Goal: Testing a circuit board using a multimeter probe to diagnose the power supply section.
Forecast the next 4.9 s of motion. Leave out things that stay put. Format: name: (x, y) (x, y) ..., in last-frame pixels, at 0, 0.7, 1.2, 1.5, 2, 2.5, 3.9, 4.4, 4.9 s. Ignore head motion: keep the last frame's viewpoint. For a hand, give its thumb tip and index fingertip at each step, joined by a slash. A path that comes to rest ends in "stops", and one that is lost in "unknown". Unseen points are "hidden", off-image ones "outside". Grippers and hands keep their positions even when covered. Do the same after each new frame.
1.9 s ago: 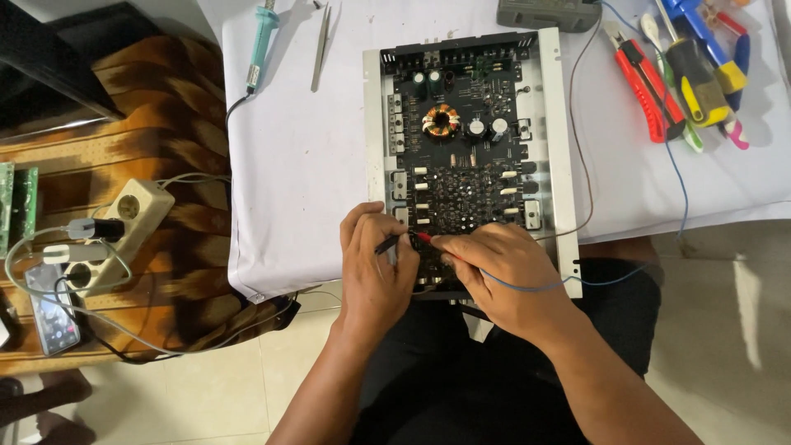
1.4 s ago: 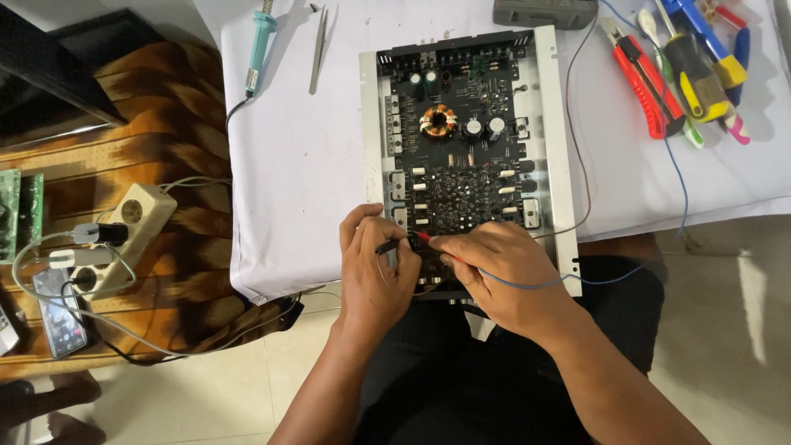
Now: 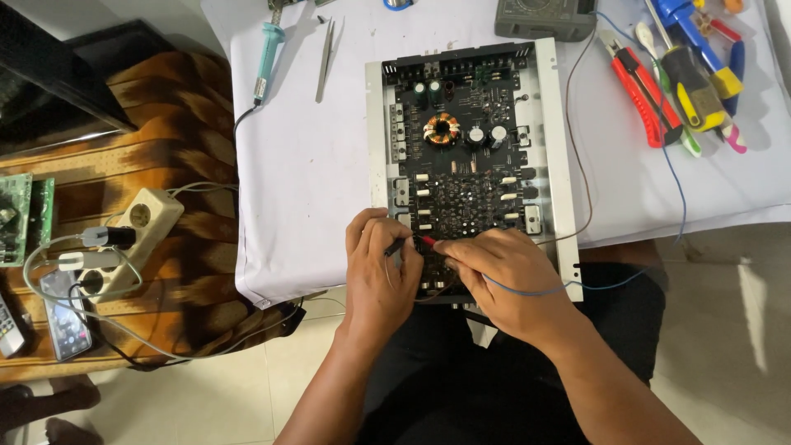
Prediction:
red multimeter probe: (431, 244) (501, 241) (490, 242) (475, 245) (473, 245) (475, 245) (517, 232) (529, 230) (522, 222)
left hand: (407, 241)/(408, 239) (420, 238)/(419, 232) (425, 240)/(426, 233) (425, 240)/(427, 233) (426, 240)/(428, 231) (426, 241)/(429, 234) (425, 241)/(426, 232) stops
right hand: (453, 261)/(441, 252) (487, 238)/(489, 232) (478, 239)/(474, 232) (469, 245)/(458, 237) (466, 243)/(453, 237) (469, 245)/(455, 238) (506, 229)/(499, 220) (516, 230)/(515, 219) (508, 215)/(504, 211)

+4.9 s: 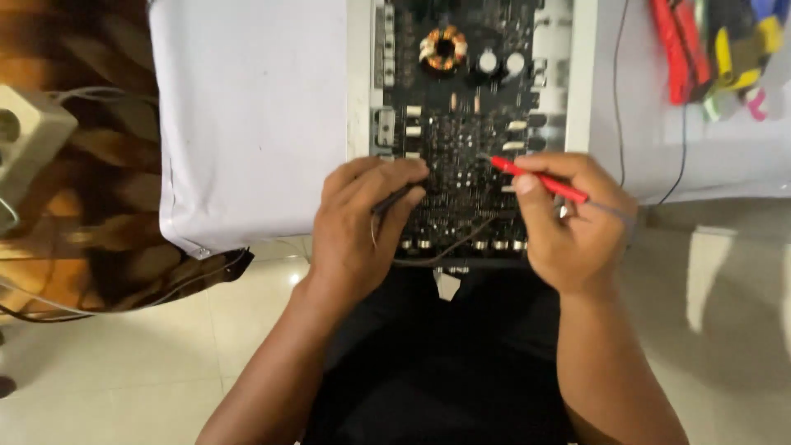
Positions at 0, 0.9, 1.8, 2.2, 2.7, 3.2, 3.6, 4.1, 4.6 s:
black multimeter probe: (393, 199) (397, 137) (399, 140) (390, 142) (402, 148) (389, 149) (391, 151) (395, 152) (389, 150)
left hand: (421, 190)/(424, 176) (419, 136)/(422, 121) (421, 137)/(422, 122) (411, 141)/(414, 133) (419, 144)/(423, 135) (413, 143)/(409, 131) (416, 156)/(413, 147) (418, 162)/(413, 151) (411, 164)/(411, 155)
right hand: (523, 169)/(519, 164) (534, 174)/(531, 170) (532, 176)/(529, 171) (531, 173)/(528, 169) (530, 175)/(526, 170) (525, 179)/(521, 172) (526, 179)/(525, 175) (518, 184)/(516, 176) (514, 185)/(512, 178)

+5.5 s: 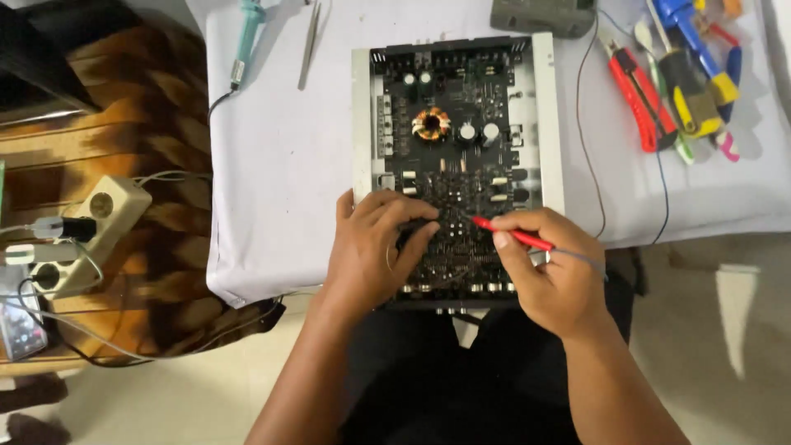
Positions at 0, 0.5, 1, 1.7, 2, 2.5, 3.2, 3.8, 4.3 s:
red multimeter probe: (513, 234) (512, 226) (497, 225) (490, 228) (494, 234) (506, 230) (522, 227) (510, 233) (504, 237)
left hand: (430, 225)/(431, 212) (429, 228)/(429, 217) (436, 225)/(437, 216) (435, 225)/(440, 215) (433, 228)/(439, 220) (444, 226)/(447, 216) stops
right hand: (497, 227)/(493, 221) (497, 225)/(495, 219) (483, 221)/(481, 215) (478, 225)/(475, 218) (480, 230)/(476, 223) (504, 232)/(497, 224) (504, 229)/(501, 217) (501, 232)/(494, 221) (493, 235)/(486, 224)

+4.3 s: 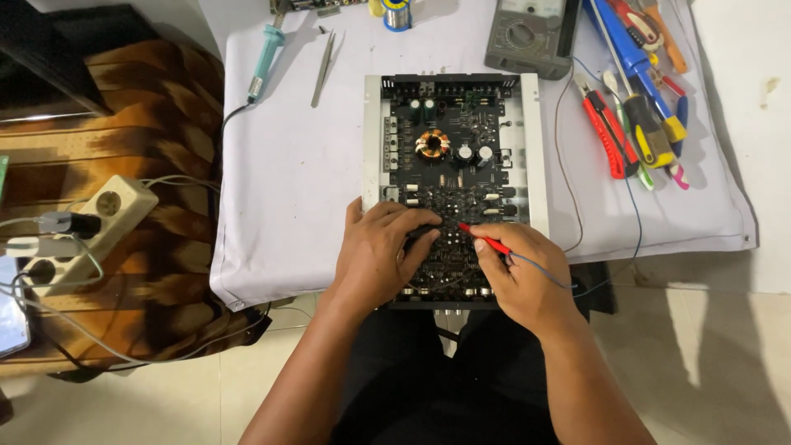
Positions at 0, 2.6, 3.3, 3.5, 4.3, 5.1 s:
red multimeter probe: (488, 241) (449, 243) (475, 254) (476, 255) (494, 237) (486, 236)
left hand: (434, 232)/(438, 223) (432, 245)/(441, 223) (423, 242)/(435, 235) (421, 243)/(434, 235) (430, 234)/(437, 222) (435, 232)/(442, 221)
right hand: (479, 239)/(472, 230) (432, 261)/(419, 255) (471, 258)/(457, 245) (469, 259)/(454, 245) (484, 236)/(477, 230) (478, 235)/(471, 228)

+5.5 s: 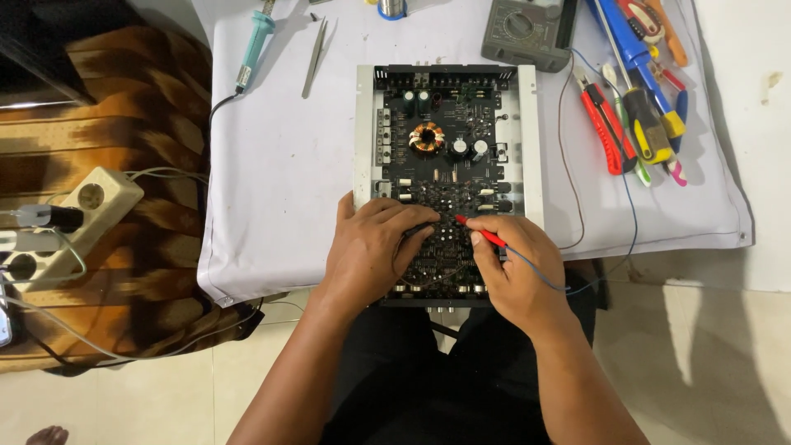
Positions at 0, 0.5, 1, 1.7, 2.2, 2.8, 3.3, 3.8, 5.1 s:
red multimeter probe: (484, 234) (484, 235) (486, 236) (501, 222) (520, 217) (514, 236) (493, 238) stops
left hand: (431, 227)/(436, 216) (431, 227)/(437, 217) (428, 228)/(434, 215) (425, 236)/(430, 215) (414, 222)/(419, 207) (424, 237)/(428, 223) (424, 233)/(429, 220) (429, 230)/(433, 215) (432, 230)/(436, 218)
right hand: (475, 231)/(468, 224) (473, 233)/(469, 225) (475, 239)/(472, 227) (488, 227)/(495, 208) (488, 219)/(496, 216) (493, 226)/(495, 223) (482, 235)/(482, 228) stops

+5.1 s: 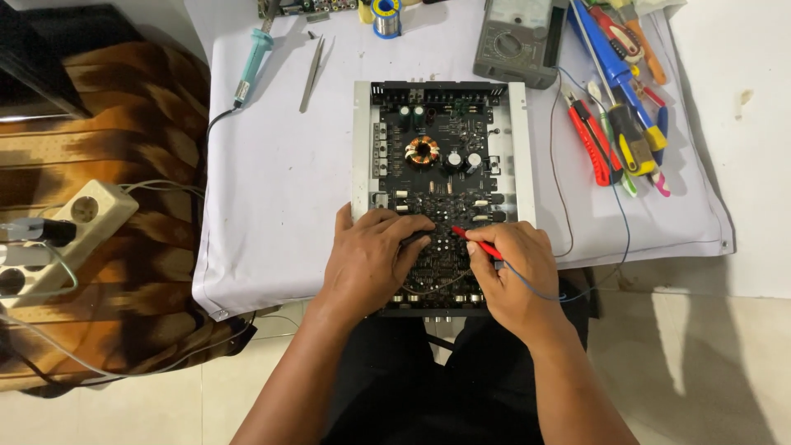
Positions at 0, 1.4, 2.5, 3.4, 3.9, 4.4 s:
red multimeter probe: (481, 244) (485, 246) (493, 236) (497, 256) (498, 243) (499, 231)
left hand: (427, 238)/(430, 227) (417, 230)/(423, 214) (417, 233)/(422, 213) (420, 243)/(429, 229) (408, 241)/(405, 205) (424, 235)/(432, 207)
right hand: (473, 242)/(469, 238) (473, 244)/(471, 241) (487, 240)/(483, 220) (488, 254)/(482, 240) unknown

